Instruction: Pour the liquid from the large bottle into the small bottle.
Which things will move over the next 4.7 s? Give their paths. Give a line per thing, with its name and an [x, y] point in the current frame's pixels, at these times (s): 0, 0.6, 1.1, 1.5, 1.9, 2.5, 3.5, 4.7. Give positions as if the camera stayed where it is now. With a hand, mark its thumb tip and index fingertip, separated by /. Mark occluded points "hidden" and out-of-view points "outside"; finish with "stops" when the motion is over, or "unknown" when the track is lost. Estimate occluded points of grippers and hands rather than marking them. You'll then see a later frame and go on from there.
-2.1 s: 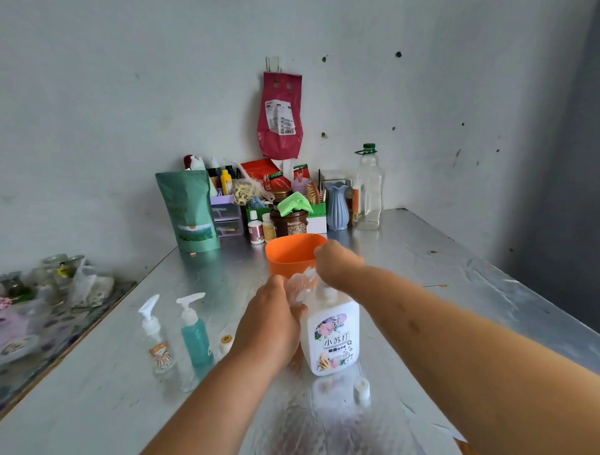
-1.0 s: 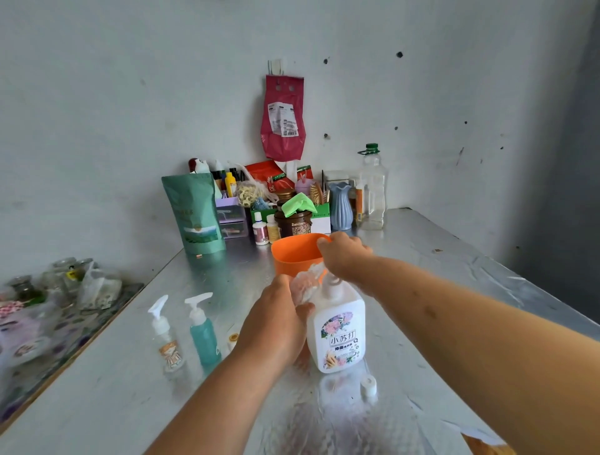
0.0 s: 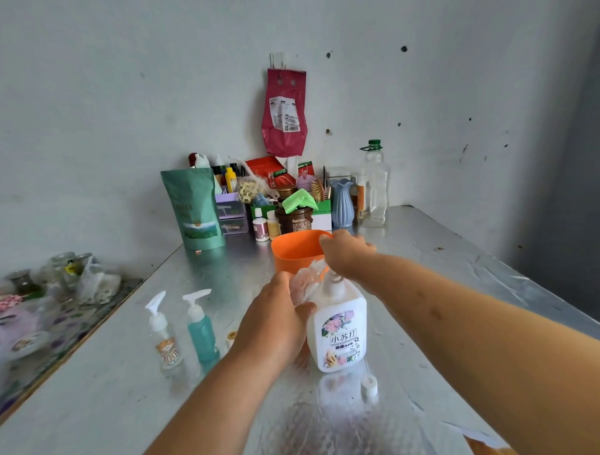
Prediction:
right hand: [336, 242]/[333, 243] [328, 247]/[332, 252] [312, 227]/[340, 236] [333, 248]/[330, 241] [334, 244]/[334, 236] [331, 246]/[329, 240] [324, 235]/[333, 241] [336, 249]/[335, 255]

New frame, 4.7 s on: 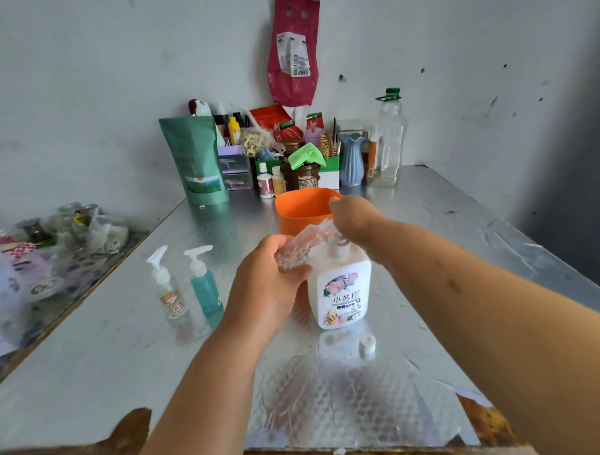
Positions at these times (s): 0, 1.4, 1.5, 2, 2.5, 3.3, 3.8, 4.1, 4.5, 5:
small clear plastic bottle: [298, 250] [303, 244] [302, 243] [305, 247] [306, 242] [307, 240] [306, 245] [308, 241] stops
left hand: [309, 264]/[299, 239] [312, 255]/[300, 239] [311, 254]/[300, 238] [310, 257]/[301, 240] [312, 254]/[300, 236] stops
right hand: [343, 209]/[342, 215] [328, 202]/[330, 209] [327, 202]/[330, 209] [337, 211]/[333, 218] [330, 201]/[337, 210] [333, 200]/[350, 198] [334, 207]/[342, 208] [331, 200]/[335, 216] [337, 211]/[332, 213] [333, 199]/[340, 208]

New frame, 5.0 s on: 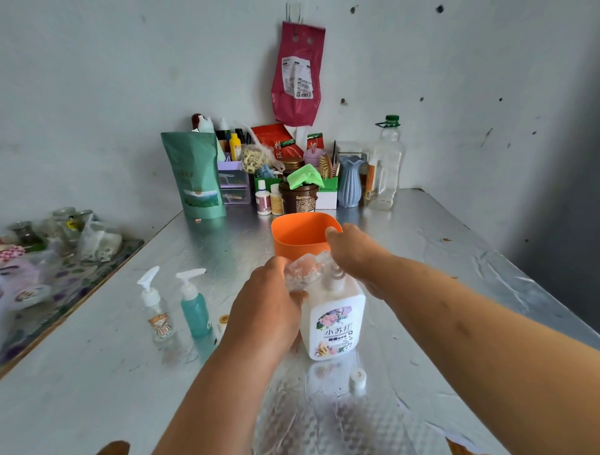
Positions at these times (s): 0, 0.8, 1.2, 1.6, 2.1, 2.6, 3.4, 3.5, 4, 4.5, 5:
right hand: [329, 228]/[336, 235] [330, 227]/[335, 229] [335, 235]/[329, 244] [327, 228]/[328, 237] [340, 241]/[332, 245] [325, 231]/[330, 237] [334, 238]/[335, 245] [330, 230]/[329, 244] [334, 235]/[333, 242] [332, 224]/[335, 228] [333, 242]/[331, 242]

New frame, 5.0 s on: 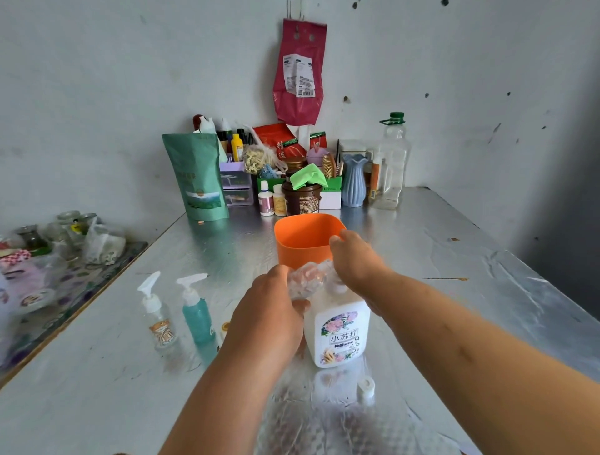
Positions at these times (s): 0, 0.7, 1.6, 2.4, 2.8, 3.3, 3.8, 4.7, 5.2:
right hand: [338, 245]/[336, 245] [335, 233]/[335, 231] [332, 233]/[329, 236] [334, 231]/[334, 232] [345, 246]/[346, 237] [334, 233]/[334, 239] [345, 243]/[345, 239] [339, 240]/[340, 231] [340, 235]/[337, 239]

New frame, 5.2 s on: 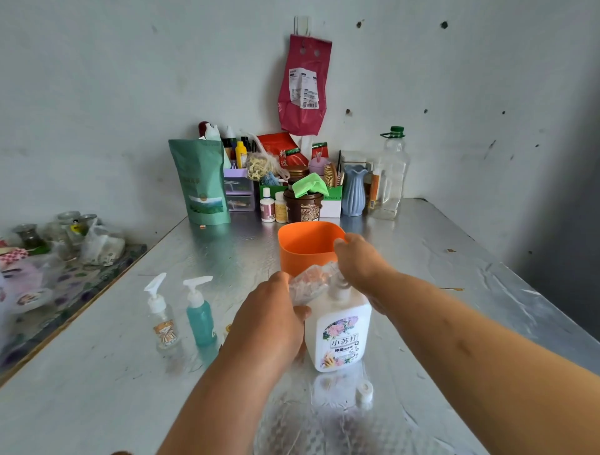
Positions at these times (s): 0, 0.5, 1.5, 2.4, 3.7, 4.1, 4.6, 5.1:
small clear plastic bottle: [308, 284] [307, 288] [308, 284] [308, 288] [306, 291] [305, 291] [305, 291] [305, 301]
left hand: [306, 299]/[294, 277] [305, 302]/[291, 279] [306, 299]/[293, 278] [306, 301]/[293, 280] [312, 304]/[299, 294] [313, 306]/[303, 292] [313, 303]/[303, 286] [314, 314]/[302, 294]
right hand: [342, 244]/[338, 247] [339, 246]/[338, 245] [333, 235]/[337, 242] [338, 245]/[335, 251] [355, 243]/[330, 274] [380, 259]/[358, 278] [340, 225]/[343, 246] [342, 255]/[342, 249]

